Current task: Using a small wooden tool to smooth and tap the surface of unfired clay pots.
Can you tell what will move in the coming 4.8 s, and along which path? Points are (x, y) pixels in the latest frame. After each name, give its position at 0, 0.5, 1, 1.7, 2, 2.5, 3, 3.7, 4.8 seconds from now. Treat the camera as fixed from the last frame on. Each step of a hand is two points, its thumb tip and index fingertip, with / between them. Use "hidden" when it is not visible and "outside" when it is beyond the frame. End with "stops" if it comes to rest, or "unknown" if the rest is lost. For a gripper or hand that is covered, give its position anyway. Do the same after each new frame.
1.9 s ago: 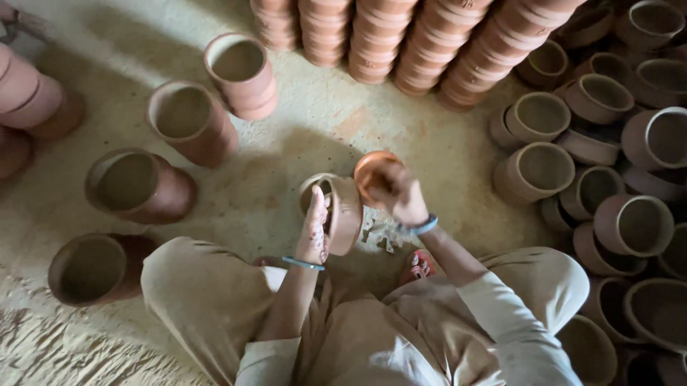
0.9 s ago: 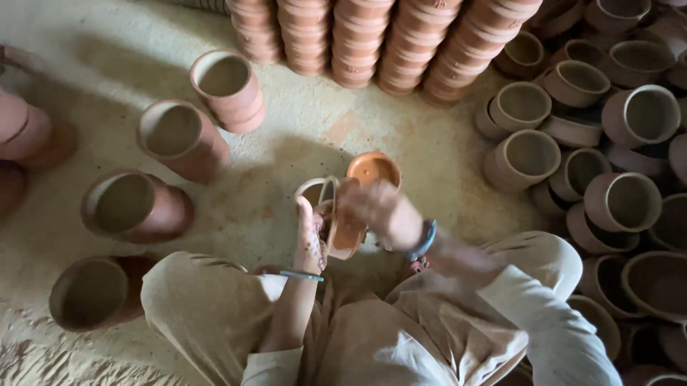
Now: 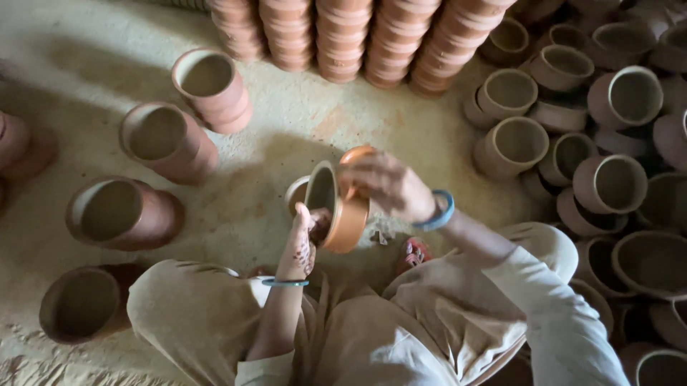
small clay pot with embossed mark: (337, 208) (337, 210) (336, 200) (339, 210) (341, 202) (341, 209) (342, 223) (339, 214) (301, 176)
small orange-brown smoothing pad: (348, 182) (346, 180) (348, 167) (339, 225) (352, 175) (348, 181) (348, 196) (330, 231) (336, 240)
left hand: (293, 205)/(335, 207) (292, 205)/(339, 207) (297, 212)/(337, 207) (286, 197)/(338, 197) (300, 208)/(339, 207) (298, 208)/(340, 206) (294, 202)/(340, 205) (281, 201)/(335, 201) (270, 146)/(292, 154)
right hand: (371, 200)/(346, 181) (362, 200)/(343, 179) (364, 187)/(345, 166) (361, 233)/(337, 230) (364, 198)/(348, 183) (362, 205)/(344, 187) (363, 208)/(347, 191) (349, 243)/(328, 233) (344, 255)/(334, 245)

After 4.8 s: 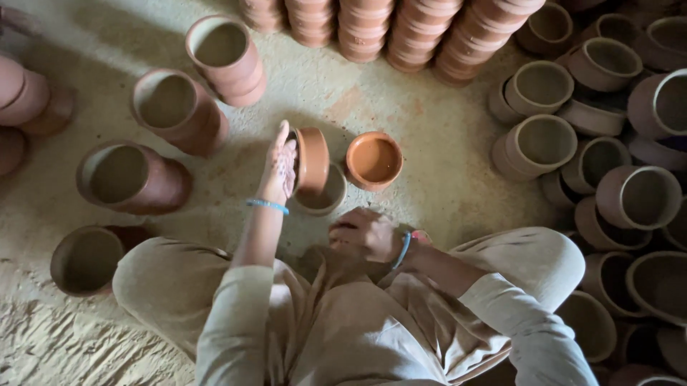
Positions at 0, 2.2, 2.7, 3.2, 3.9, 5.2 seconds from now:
small clay pot with embossed mark: (309, 161) (256, 162) (256, 162) (256, 162) (256, 162) (318, 167)
small orange-brown smoothing pad: (336, 231) (311, 154) (281, 167) (336, 186) (281, 174) (443, 143)
right hand: (343, 246)/(333, 235) (316, 162)/(304, 160) (285, 176)/(278, 171) (341, 192)/(331, 185) (282, 184)/(275, 178) (451, 154)/(449, 131)

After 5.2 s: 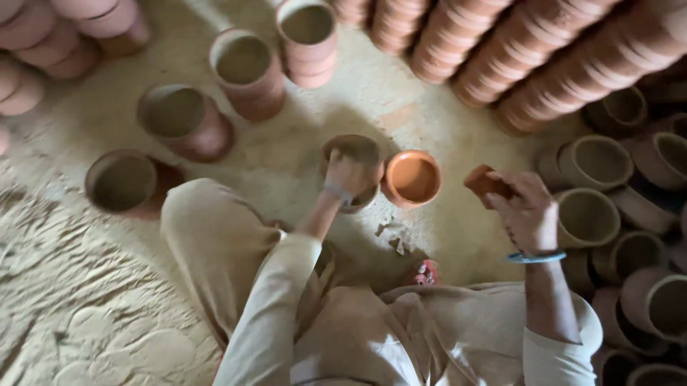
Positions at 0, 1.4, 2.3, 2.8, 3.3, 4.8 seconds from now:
small clay pot with embossed mark: (352, 167) (74, 210) hidden hidden hidden (106, 161)
small rounded clay pot: hidden hidden (604, 360) (599, 372) outside (385, 167)
small orange-brown smoothing pad: (485, 184) hidden (517, 340) (540, 361) outside (374, 197)
left hand: (373, 169)/(366, 167) (192, 200)/(190, 199) unknown
right hand: (490, 197)/(496, 174) (630, 109)/(629, 117) (517, 341)/(533, 345) (543, 360)/(550, 365) outside (382, 210)/(394, 191)

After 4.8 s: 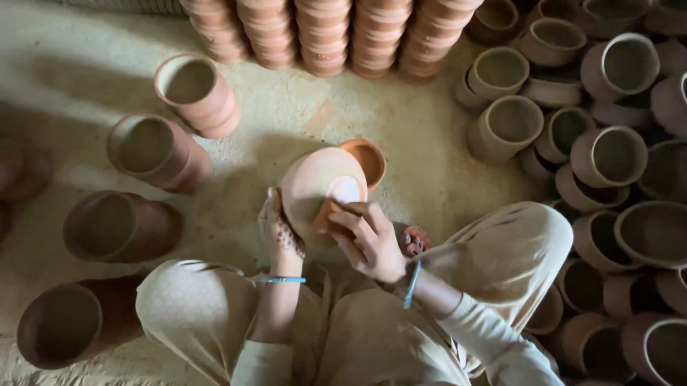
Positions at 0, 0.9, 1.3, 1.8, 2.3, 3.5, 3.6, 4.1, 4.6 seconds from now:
small rounded clay pot: (322, 193) (324, 196) (323, 195) (329, 204) (317, 190) (298, 188) (289, 184) (294, 196) (307, 206)
small orange-brown smoothing pad: (331, 218) (330, 205) (332, 198) (358, 173) (308, 205) (356, 180) (345, 219) (364, 146) (349, 157)
left hand: (268, 192)/(288, 188) (272, 196)/(291, 201) (279, 195)/(293, 194) (290, 198)/(304, 186) (278, 193)/(291, 182) (244, 199)/(264, 177) (243, 198)/(262, 177) (257, 201)/(268, 195) (286, 205)/(296, 206)
right hand: (344, 224)/(344, 204) (346, 218)/(339, 201) (354, 211)/(344, 183) (352, 185)/(349, 161) (327, 212)/(318, 192) (360, 197)/(355, 178) (356, 230)/(345, 213) (358, 150)/(360, 132) (350, 162)/(344, 155)

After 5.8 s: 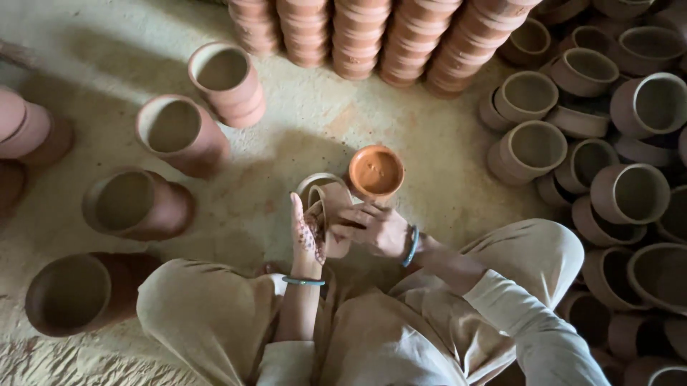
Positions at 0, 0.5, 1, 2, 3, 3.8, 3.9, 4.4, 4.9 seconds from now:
small rounded clay pot: (333, 218) (338, 225) (342, 234) (347, 224) (346, 221) (344, 217) (341, 221) (346, 218) (346, 218)
small orange-brown smoothing pad: (339, 223) (339, 237) (344, 232) (355, 212) (348, 208) (346, 223) (341, 252) stops
left hand: (292, 197)/(334, 195) (292, 200)/(339, 197) (299, 203)/(347, 201) (298, 201)/(348, 198) (295, 198)/(344, 191) (290, 200)/(340, 200) (286, 199)/(336, 192) (291, 197)/(346, 191) (293, 200)/(347, 196)
right hand: (352, 228)/(336, 216) (355, 241)/(334, 234) (364, 246)/(343, 238) (367, 243)/(348, 233) (358, 235)/(340, 221) (367, 240)/(342, 229) (365, 259)/(340, 253) (360, 251)/(339, 252) (367, 251)/(343, 245)

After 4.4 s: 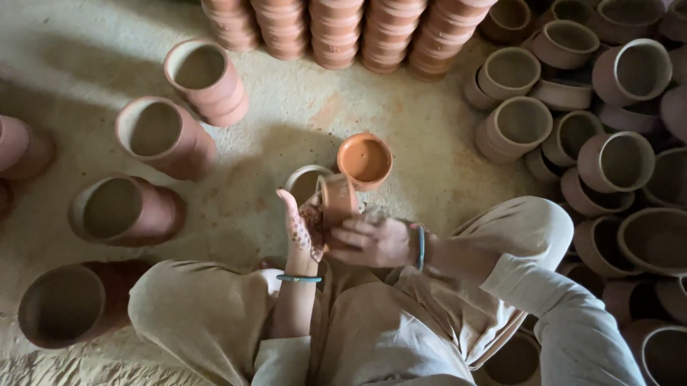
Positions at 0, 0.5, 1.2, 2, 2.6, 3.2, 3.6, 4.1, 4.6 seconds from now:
small rounded clay pot: (336, 209) (336, 209) (341, 212) (337, 212) (345, 217) (334, 193) (337, 193) (331, 191) (337, 198)
small orange-brown smoothing pad: (334, 238) (333, 238) (343, 189) (342, 188) (364, 167) (340, 234) (363, 173) (343, 230) (372, 160)
left hand: (279, 193)/(334, 183) (282, 195)/(336, 187) (294, 202)/(335, 196) (282, 197)/(332, 191) (276, 208)/(334, 203) (267, 182)/(327, 170) (272, 174)/(328, 162) (265, 178)/(322, 166) (269, 182)/(327, 174)
right hand: (351, 240)/(330, 242) (358, 240)/(333, 235) (357, 211)/(336, 201) (350, 198)/(334, 179) (365, 174)/(357, 155) (356, 243)/(335, 238) (361, 181)/(354, 156) (359, 238)/(340, 235) (366, 168)/(368, 149)

